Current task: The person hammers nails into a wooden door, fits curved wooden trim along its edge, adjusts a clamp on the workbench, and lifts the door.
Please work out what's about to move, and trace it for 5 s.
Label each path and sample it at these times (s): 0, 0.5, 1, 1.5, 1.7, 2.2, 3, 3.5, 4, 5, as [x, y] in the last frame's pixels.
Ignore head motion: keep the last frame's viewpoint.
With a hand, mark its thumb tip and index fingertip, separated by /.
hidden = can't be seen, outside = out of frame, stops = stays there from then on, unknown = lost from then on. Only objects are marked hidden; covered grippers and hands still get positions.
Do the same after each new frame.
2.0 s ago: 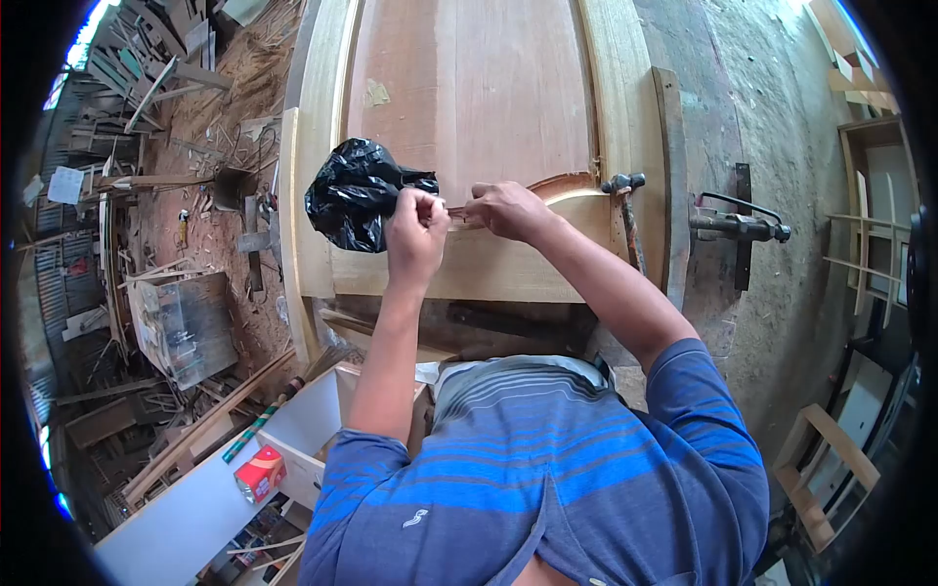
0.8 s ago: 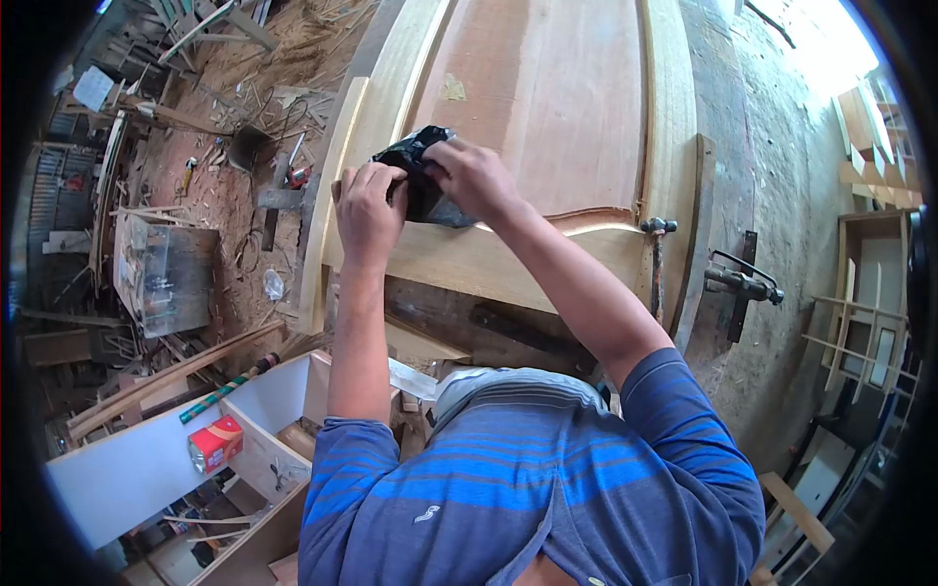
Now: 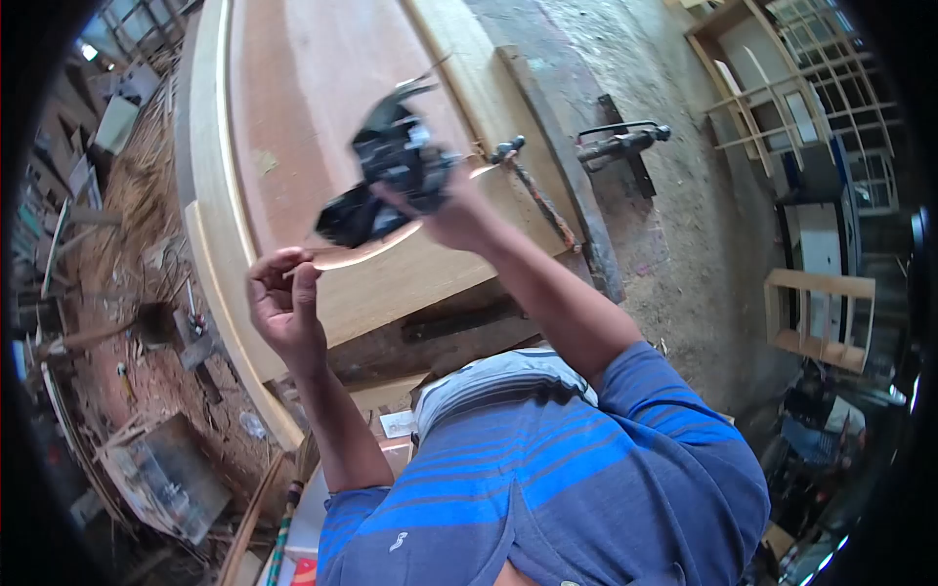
black plastic bag: [390, 168] [653, 192] [628, 195] [638, 219] stops
hammer: [531, 186] [531, 186] [522, 184] [636, 195] [622, 211] [625, 226] stops
curved wooden piece: [378, 393] [378, 393] [378, 393] [378, 393] [378, 393] [378, 393] [364, 399] [532, 314] [653, 126] [552, 68]
dark metal try square: [466, 318] [466, 318] [466, 318] [466, 318] [466, 318] [466, 318] [580, 260] [677, 198] [637, 93] [567, 64]
left hand: [313, 263]/[292, 251] [535, 254]/[524, 247] [565, 217]/[541, 217] [651, 232]/[633, 224] [636, 233]/[619, 229] [563, 281]/[555, 277] [394, 398]/[379, 383] [511, 314]/[481, 290] [626, 128]/[597, 114] [586, 142]/[571, 126]
right hand: [388, 190]/[380, 185] [644, 194]/[648, 191] [627, 213]/[637, 177] [648, 229]/[642, 211] [643, 242]/[639, 214] [576, 282]/[567, 274] [573, 323]/[578, 292] [689, 226]/[682, 209] [666, 133]/[654, 117] [586, 101]/[591, 101]

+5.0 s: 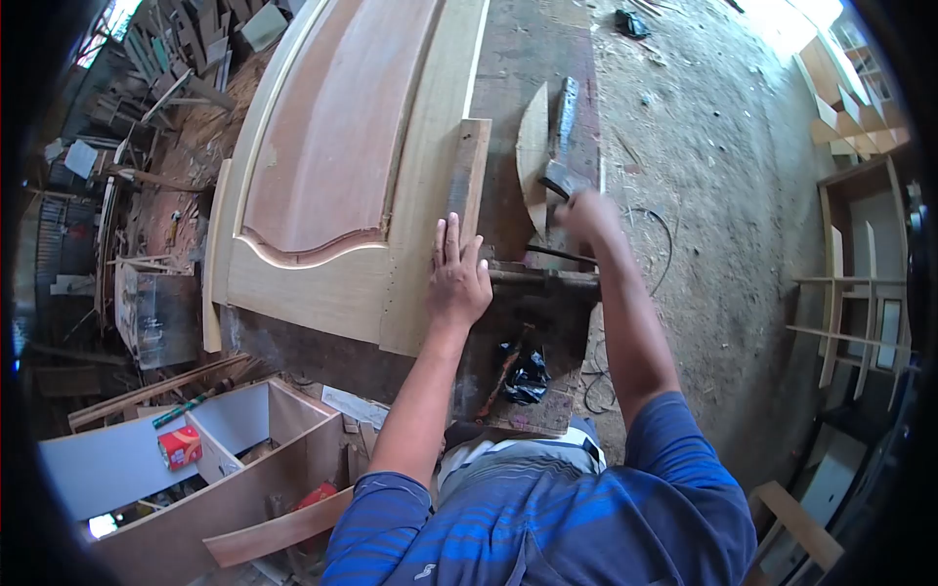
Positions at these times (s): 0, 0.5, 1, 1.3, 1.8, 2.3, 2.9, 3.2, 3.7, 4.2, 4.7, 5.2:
metal clamp with crank handle: [569, 278] [609, 299] [645, 319] [664, 311] [677, 317] [640, 298] [616, 295] [625, 310] [617, 285] [624, 292] [630, 297] [616, 287]
left hand: [483, 264]/[477, 239] [484, 265]/[479, 239] [628, 251]/[626, 238] [628, 247]/[617, 237] [615, 260]/[598, 247] [618, 263]/[604, 250] [614, 265]/[609, 253] [614, 265]/[610, 254] [614, 265]/[612, 255] [618, 260]/[615, 252] [636, 232]/[638, 224] [622, 220]/[624, 198]
right hand: [556, 212]/[572, 214] [621, 207]/[616, 226] [688, 213]/[671, 250] [697, 219]/[672, 261] [637, 400]/[642, 398] [640, 362]/[661, 328] [643, 366]/[622, 355] [645, 307]/[624, 295] [759, 213]/[712, 212] [682, 243]/[633, 253] [616, 289]/[604, 293] [749, 260]/[704, 258]

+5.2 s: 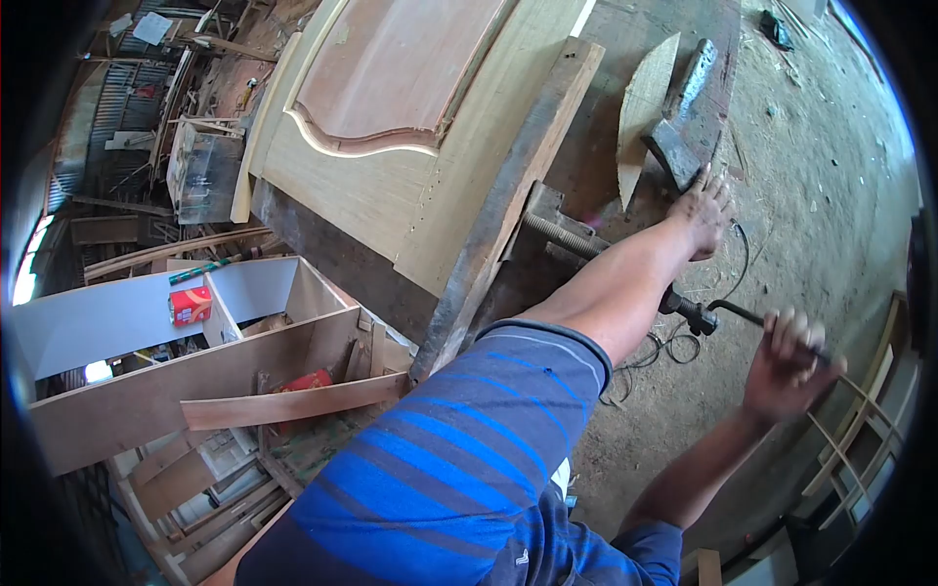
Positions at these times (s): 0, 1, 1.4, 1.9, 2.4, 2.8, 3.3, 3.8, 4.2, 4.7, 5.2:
weathered wooden beam: [510, 202] [510, 202] [510, 202] [510, 202] [510, 202] [510, 202] [510, 202] [510, 227] [488, 228] [572, 296] [676, 90]
left hand: [719, 226]/[729, 202] [715, 218]/[740, 174] [716, 219]/[741, 179] [714, 217]/[740, 183] [714, 217]/[740, 184] [711, 216]/[743, 171] [712, 215]/[737, 181] [467, 258]/[485, 233] [432, 251]/[425, 203] [425, 261]/[426, 207] [418, 267]/[421, 215]
right hand: [840, 367]/[802, 337] [792, 370]/[751, 329] [752, 304]/[698, 285] [733, 326]/[678, 323] [727, 340]/[678, 339] [755, 318]/[730, 284] [687, 320]/[722, 300] [483, 337]/[525, 308] [412, 309]/[458, 301] [484, 389]/[554, 393] [610, 196]/[661, 211]

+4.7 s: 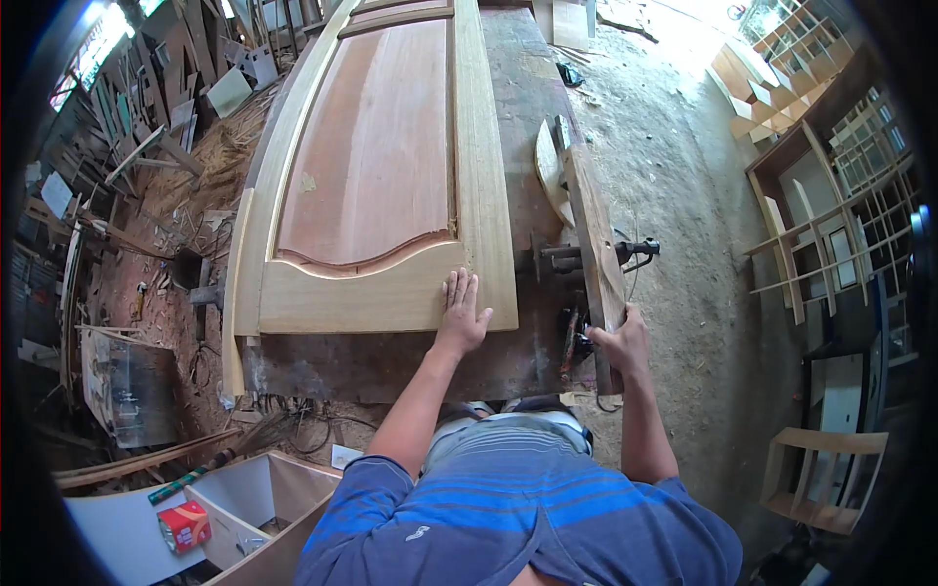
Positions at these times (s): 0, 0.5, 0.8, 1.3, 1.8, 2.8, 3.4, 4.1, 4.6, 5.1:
weathered wooden beam: [595, 256] [572, 148] [545, 146] stops
pale wooden batten: [234, 290] [234, 290] [234, 290] [234, 290] [243, 275] [228, 204] [248, 192] stops
left hand: [488, 311]/[471, 275] [487, 317]/[472, 281] [462, 373]/[446, 351] [329, 354]/[323, 347] [243, 355]/[228, 350] [221, 232]/[216, 242] [235, 303]/[225, 296] [256, 315]/[262, 323] [261, 321]/[262, 323] [268, 326]/[271, 325]
right hand: [593, 331]/[623, 309] [576, 209]/[599, 205] [546, 187]/[568, 160] [448, 266]/[453, 239] [270, 356]/[265, 334] [255, 347]/[233, 313] [399, 307]/[416, 298] [490, 280]/[516, 296] [491, 282]/[512, 297] [495, 282]/[508, 300]

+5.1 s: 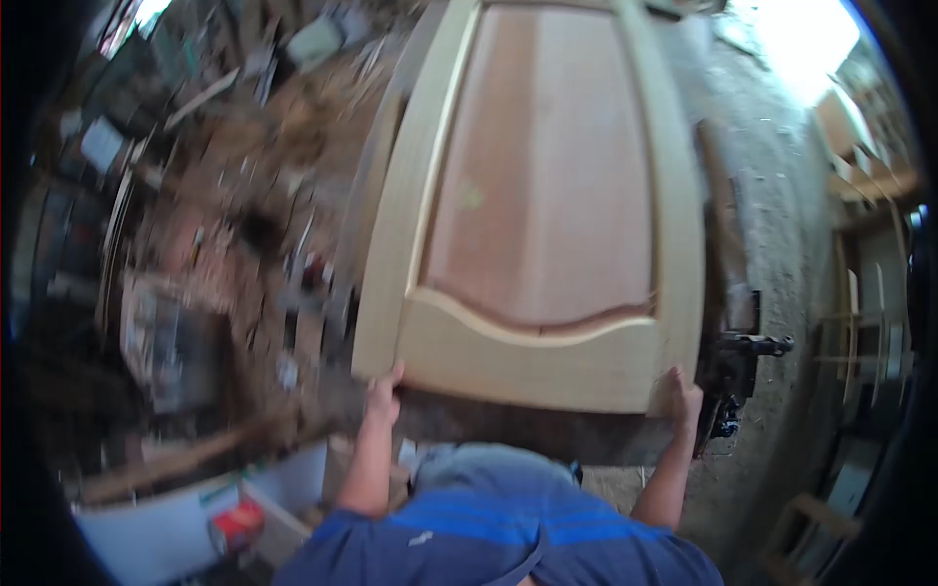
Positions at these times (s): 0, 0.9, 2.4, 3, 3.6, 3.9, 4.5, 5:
paneled wooden door: [545, 132] [538, 160] [562, 194] [562, 144] [541, 128] [586, 112] stops
left hand: [399, 367]/[396, 359] [397, 363]/[392, 354] [360, 359]/[382, 338] [363, 347]/[370, 347] [375, 354]/[375, 365] [342, 384]/[349, 377] [274, 308]/[281, 298] [236, 244]/[242, 241]
right hand: [676, 368]/[673, 380] [679, 367]/[680, 371] [691, 370]/[698, 369] [681, 368]/[682, 386] [625, 391]/[656, 400] [408, 356]/[443, 337] [346, 273]/[374, 256] [368, 255]/[390, 234]

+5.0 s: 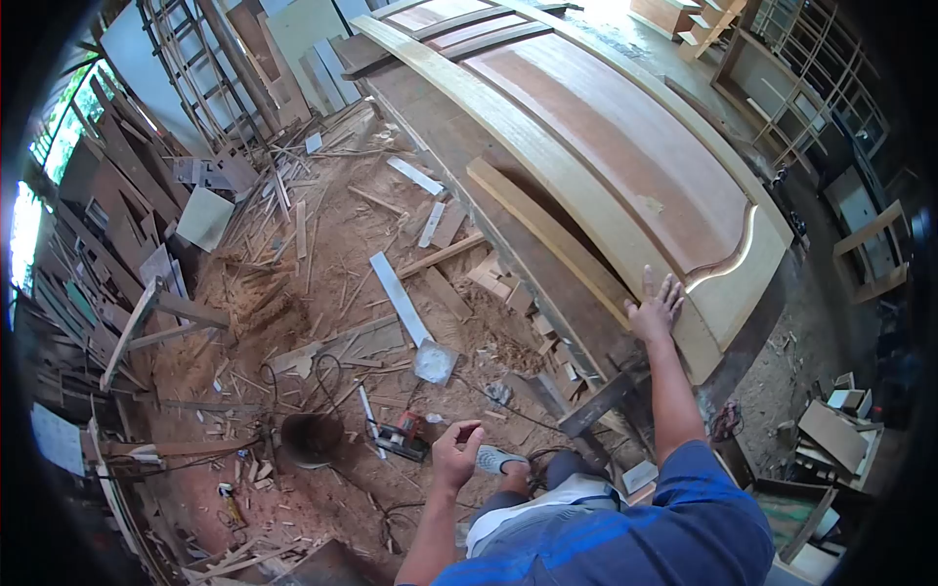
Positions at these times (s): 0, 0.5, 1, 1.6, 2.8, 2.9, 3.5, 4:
paneled wooden door: [594, 117] [594, 117] [594, 117] [545, 104] [538, 124] [537, 123] [531, 90] [588, 48]
left hand: [480, 431]/[478, 422] [436, 338]/[435, 332] [430, 153]/[431, 153] [408, 61]/[435, 71] [420, 63]/[439, 65] [421, 62]/[439, 65] [416, 19]/[437, 16] outside
right hand: [628, 303]/[650, 265] [600, 258]/[621, 234] [511, 146]/[529, 131] [481, 114]/[490, 111] [503, 107]/[504, 119] [503, 107]/[505, 118] [501, 53]/[518, 62] outside

